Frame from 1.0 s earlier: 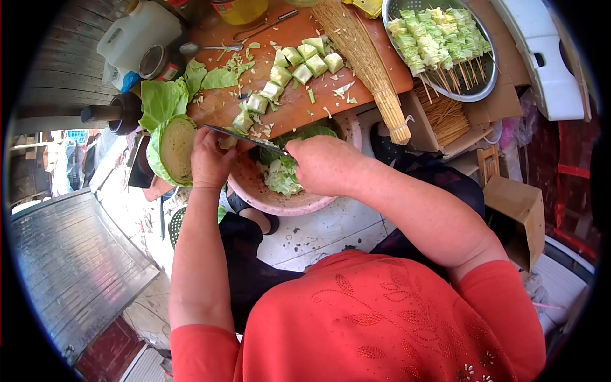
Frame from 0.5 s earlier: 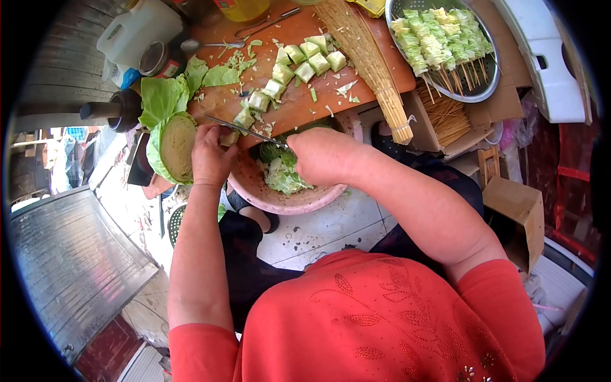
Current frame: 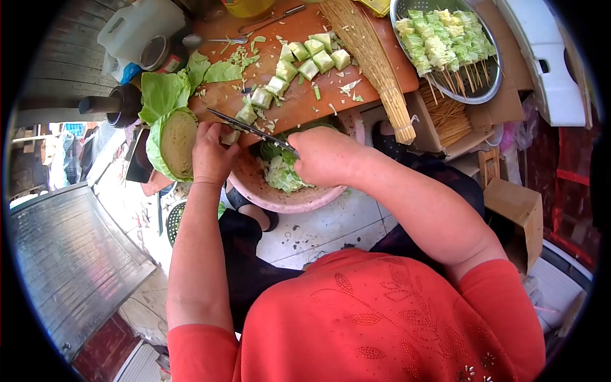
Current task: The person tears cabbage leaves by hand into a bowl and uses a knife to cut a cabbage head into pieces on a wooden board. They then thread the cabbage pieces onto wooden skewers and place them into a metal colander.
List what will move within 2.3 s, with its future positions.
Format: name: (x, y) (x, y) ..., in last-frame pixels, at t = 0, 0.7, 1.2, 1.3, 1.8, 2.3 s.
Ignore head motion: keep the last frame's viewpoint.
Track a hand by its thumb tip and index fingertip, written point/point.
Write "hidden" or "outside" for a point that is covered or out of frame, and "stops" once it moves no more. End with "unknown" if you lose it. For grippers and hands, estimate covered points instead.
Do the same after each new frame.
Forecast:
dark-bladed cleaver: (256, 132) (257, 133) (257, 133) (256, 133) (297, 178) (324, 179)
pale cabbage chunk: (229, 137) (230, 136) (230, 139) (224, 135) (170, 134) (229, 107)
left hand: (231, 142)/(225, 132) (232, 142)/(226, 130) (233, 140)/(227, 125) (229, 137)/(220, 123) (148, 143)/(161, 127) (210, 110)/(224, 94)
right hand: (302, 164)/(305, 155) (300, 163)/(301, 157) (298, 166)/(301, 158) (298, 166)/(301, 158) (344, 193)/(341, 181) (361, 198)/(357, 195)

